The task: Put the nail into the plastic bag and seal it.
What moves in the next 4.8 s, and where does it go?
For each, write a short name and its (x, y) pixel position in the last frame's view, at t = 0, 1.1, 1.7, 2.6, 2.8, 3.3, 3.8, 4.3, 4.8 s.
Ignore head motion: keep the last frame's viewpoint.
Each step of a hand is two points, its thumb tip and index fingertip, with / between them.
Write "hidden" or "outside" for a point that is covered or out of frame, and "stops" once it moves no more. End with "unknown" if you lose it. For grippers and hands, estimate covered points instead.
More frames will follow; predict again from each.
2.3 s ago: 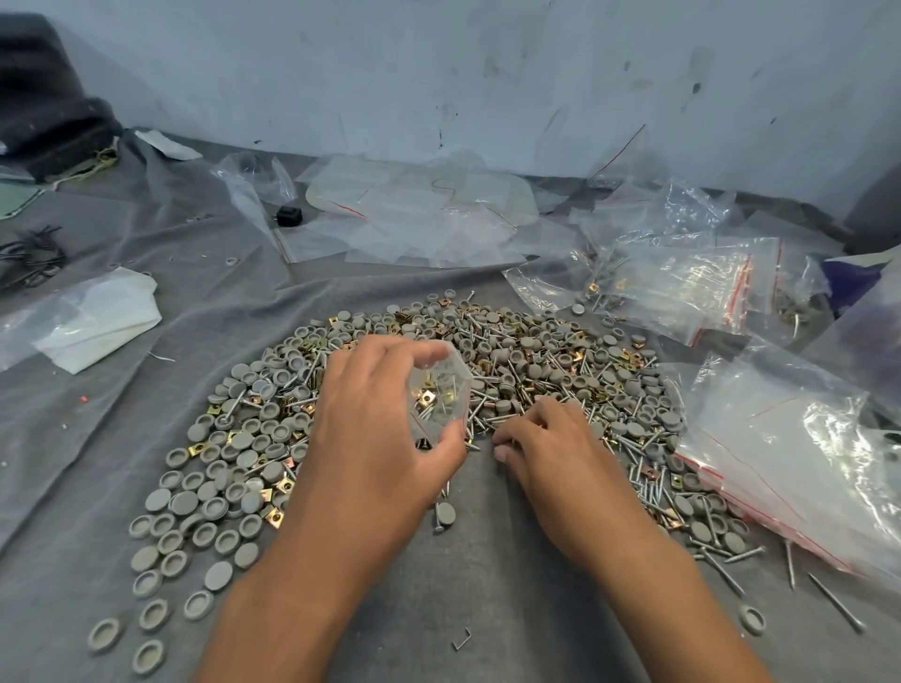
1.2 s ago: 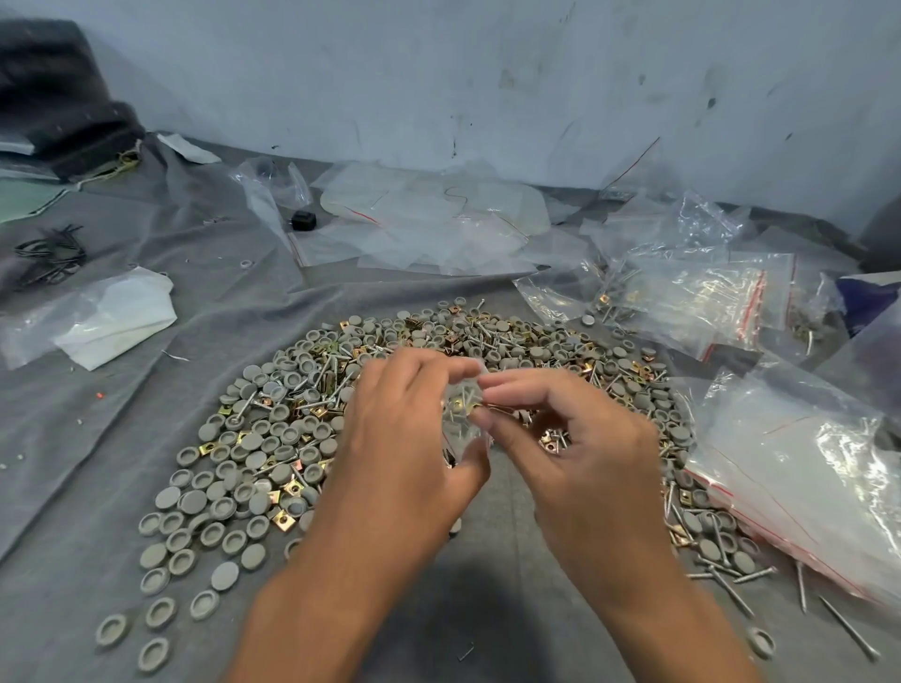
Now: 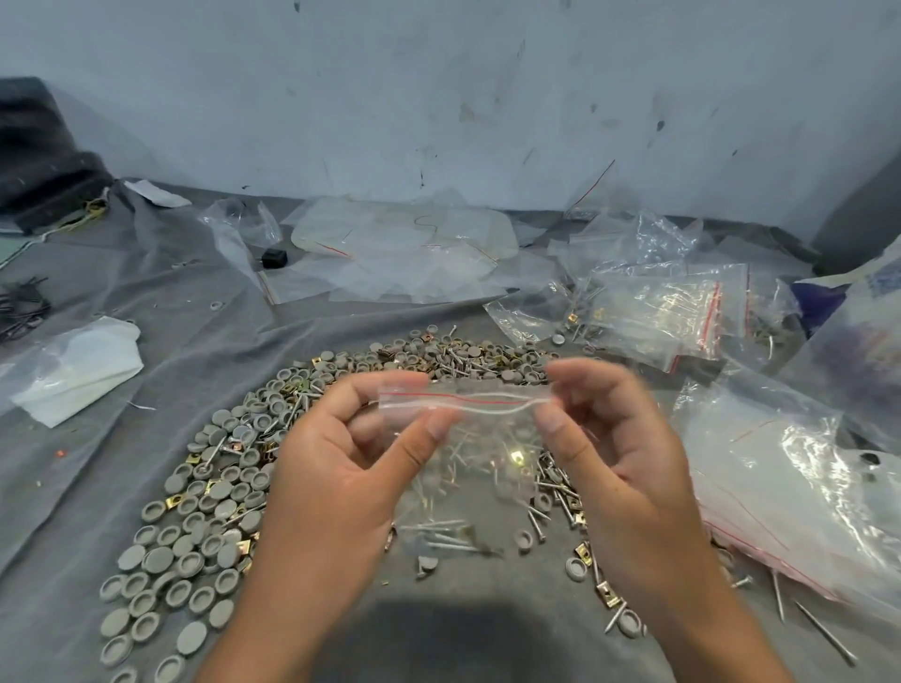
clear zip bag with red seal: (465, 465) (467, 470) (479, 464) (494, 469) (497, 468) (493, 482) (486, 472) (487, 478) (572, 277)
left hand: (449, 426)/(429, 375) (491, 429)/(441, 374) (495, 425)/(430, 372) (463, 412)/(403, 387) (470, 426)/(412, 369) (503, 433)/(426, 368) (492, 423)/(427, 367) (476, 445)/(435, 380) (416, 387)/(388, 342)
right hand: (541, 418)/(537, 384) (511, 423)/(541, 402) (512, 415)/(544, 379) (523, 427)/(550, 374) (513, 422)/(547, 375) (494, 438)/(533, 375) (516, 422)/(555, 374) (522, 430)/(554, 379) (621, 211)/(635, 204)

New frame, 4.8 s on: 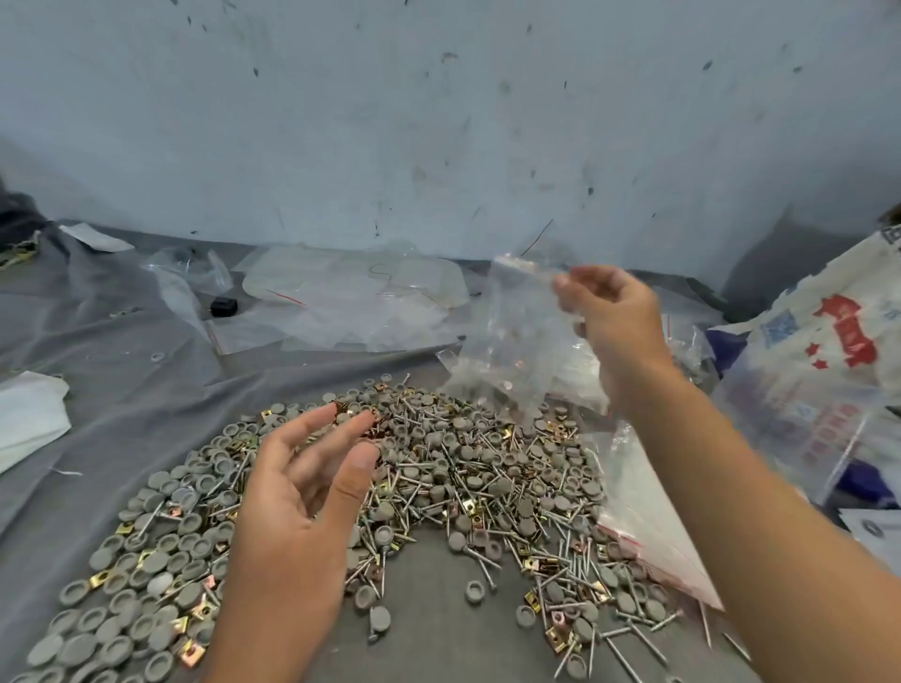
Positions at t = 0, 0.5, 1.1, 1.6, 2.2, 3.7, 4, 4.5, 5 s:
clear zip bag with red seal: (514, 335) (585, 363) stops
clear zip bag with red seal: hidden (677, 484) (406, 404) (398, 438) (304, 430) (278, 442) (296, 457) (316, 470) (346, 492)
left hand: (367, 453)/(341, 406) (367, 449)/(353, 413) (424, 463)/(413, 466) (362, 476)/(345, 483) (245, 465)/(294, 436) (280, 474)/(267, 416) (296, 493)/(289, 432) (317, 507)/(312, 440) (350, 524)/(351, 463)
right hand: (552, 280)/(564, 274) (679, 544)/(663, 518) (400, 465)/(419, 471) (425, 479)/(441, 483) (351, 601)/(357, 571) (311, 624)/(301, 578) (314, 603)/(313, 599) (353, 525)/(346, 529) (332, 510)/(336, 491)

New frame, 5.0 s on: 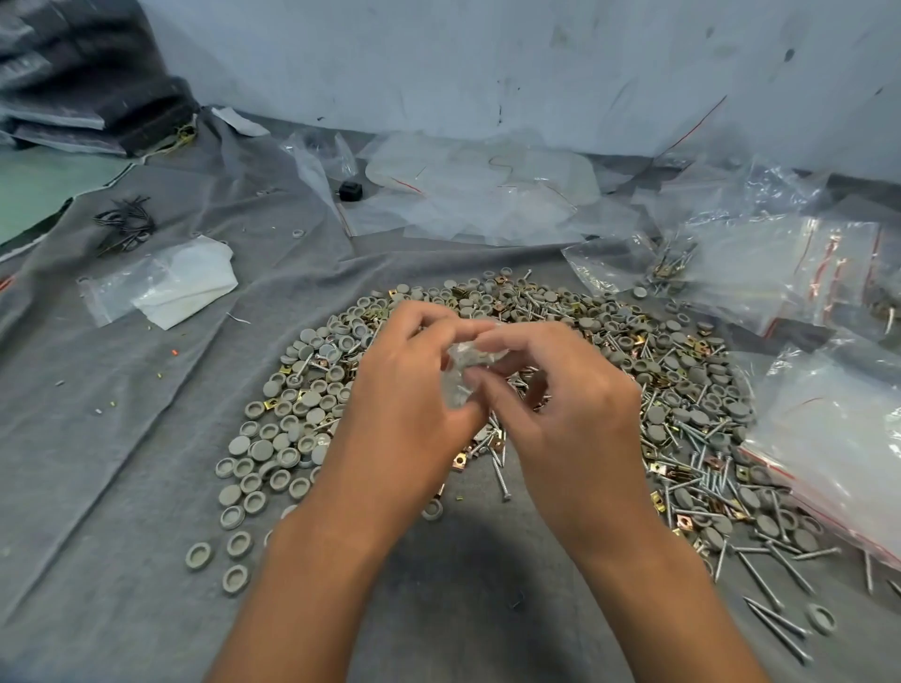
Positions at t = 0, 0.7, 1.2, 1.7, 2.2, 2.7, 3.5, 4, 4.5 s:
clear zip bag with red seal: (469, 369) (437, 338) (476, 374) (445, 341) (455, 342) (459, 347) stops
round gray plastic cap: hidden (444, 494) (502, 353) hidden hidden hidden hidden hidden hidden
left hand: (488, 387)/(493, 328) (455, 363)/(448, 297) (497, 393)/(503, 331) (466, 366)/(458, 298) (475, 368)/(471, 302) (479, 371)/(474, 302) (478, 370)/(473, 300) (474, 372)/(472, 306) (478, 374)/(476, 307)
right hand: (477, 367)/(483, 348) (441, 486)/(429, 466) (495, 376)/(504, 349) (499, 423)/(498, 394) (487, 415)/(493, 391) (495, 396)/(492, 391) (480, 407)/(481, 402) (489, 417)/(492, 427) (478, 419)/(494, 442)

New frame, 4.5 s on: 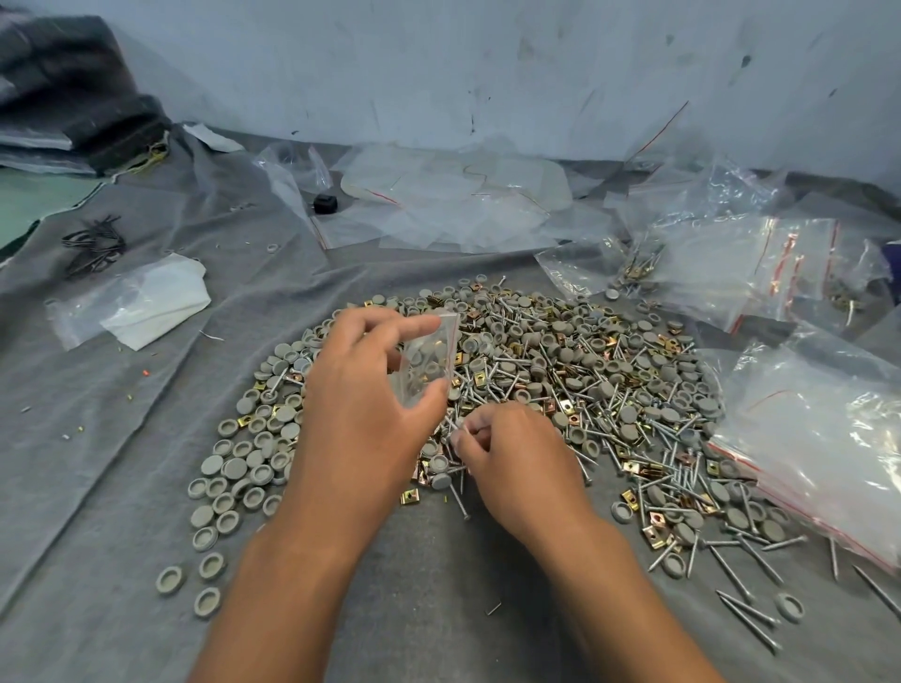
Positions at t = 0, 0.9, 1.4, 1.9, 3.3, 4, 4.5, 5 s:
clear zip bag with red seal: (427, 359) (456, 375) (466, 378) (435, 344) (476, 368) (478, 375) (445, 343) (448, 342)
silver nail: hidden (485, 352) (466, 392) hidden hidden hidden hidden hidden
left hand: (445, 382)/(441, 315) (477, 399)/(471, 316) (491, 400)/(490, 320) (452, 375)/(429, 291) (499, 395)/(487, 314) (501, 395)/(492, 318) (457, 364)/(439, 295) (461, 367)/(443, 297)
right hand: (452, 426)/(469, 448) (482, 358)/(479, 334) (496, 341)/(504, 312) (464, 434)/(464, 418) (505, 374)/(512, 367) (501, 351)/(520, 360) (441, 516)/(453, 476) (472, 457)/(478, 457)

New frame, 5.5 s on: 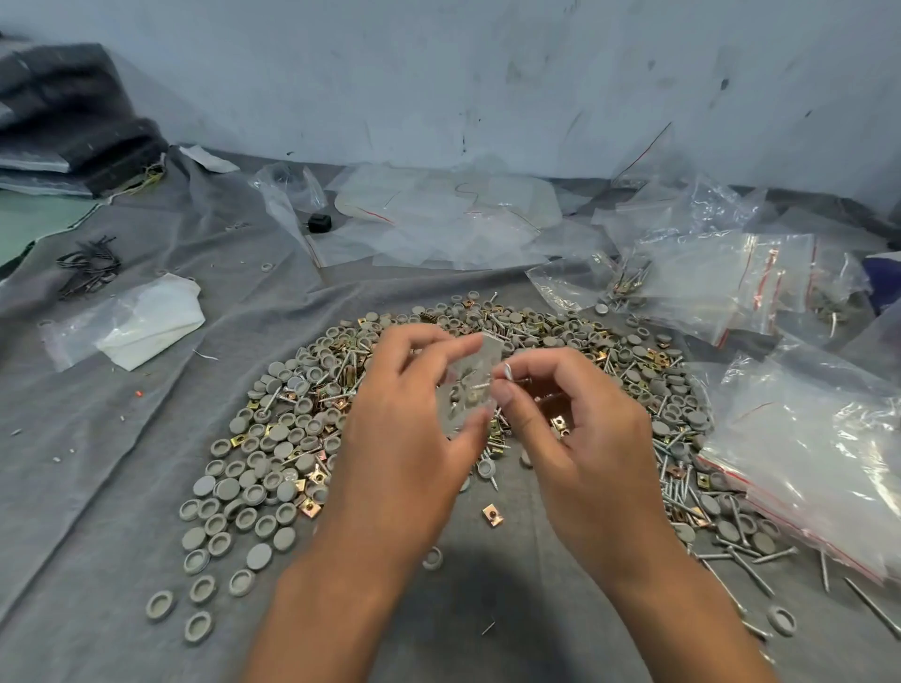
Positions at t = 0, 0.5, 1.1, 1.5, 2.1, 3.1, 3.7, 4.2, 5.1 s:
clear zip bag with red seal: (469, 383) (489, 394) (372, 304) (358, 376) (364, 398) (385, 417) (378, 409) (382, 409) (401, 423)
small brass clip: hidden hidden hidden hidden hidden hidden hidden (412, 501) (416, 412)
left hand: (490, 408)/(477, 332) (502, 417)/(504, 339) (325, 311)/(313, 246) (327, 362)/(355, 324) (362, 405)/(374, 362) (408, 430)/(403, 377) (392, 430)/(392, 367) (398, 427)/(396, 367) (417, 433)/(423, 377)
right hand: (495, 380)/(495, 381) (496, 408)/(505, 361) (521, 426)/(522, 420) (402, 484)/(401, 454) (425, 493)/(423, 493) (405, 409)/(401, 395) (407, 498)/(410, 490) (397, 506)/(404, 492) (415, 421)/(424, 414)

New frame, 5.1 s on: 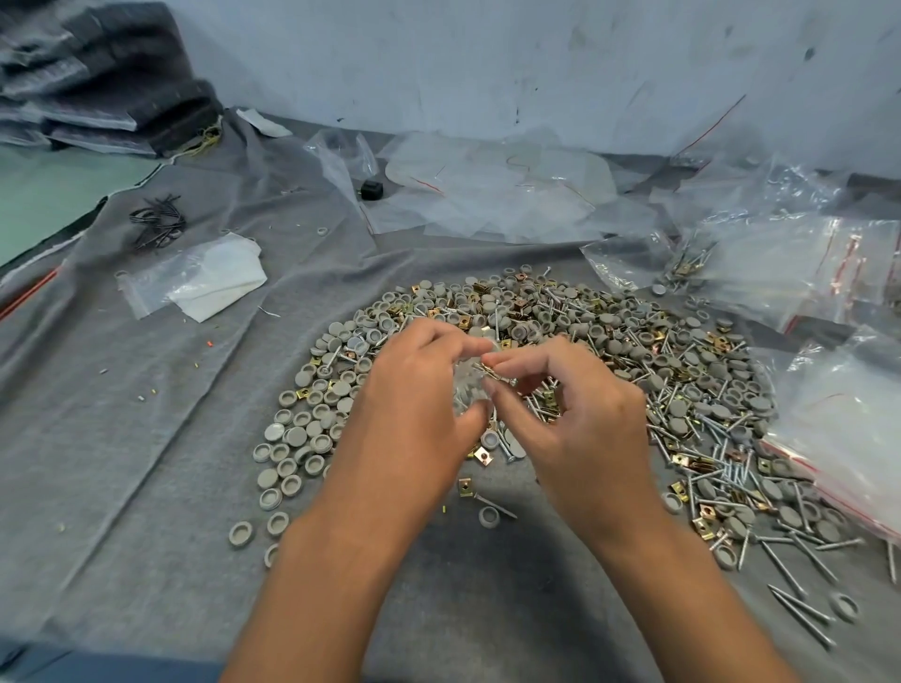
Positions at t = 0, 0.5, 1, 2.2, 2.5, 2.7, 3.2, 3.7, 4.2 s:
clear zip bag with red seal: (472, 383) (470, 382) (462, 368) (467, 368) (467, 368) (477, 377) (491, 368) (575, 406) (669, 424)
small brass clip: (466, 487) (466, 487) (466, 487) hidden hidden (504, 350) hidden hidden hidden
left hand: (487, 394)/(496, 339) (491, 392)/(494, 341) (473, 387)/(477, 327) (483, 384)/(485, 328) (485, 386)/(486, 331) (497, 396)/(497, 339) (522, 376)/(511, 330) (587, 365)/(569, 324) (684, 379)/(660, 328)
right hand: (490, 381)/(500, 374) (489, 374)/(491, 363) (481, 444)/(479, 440) (452, 485)/(460, 478) (485, 437)/(479, 438) (512, 361)/(510, 348) (536, 350)/(527, 319) (624, 343)/(613, 337) (689, 364)/(702, 326)

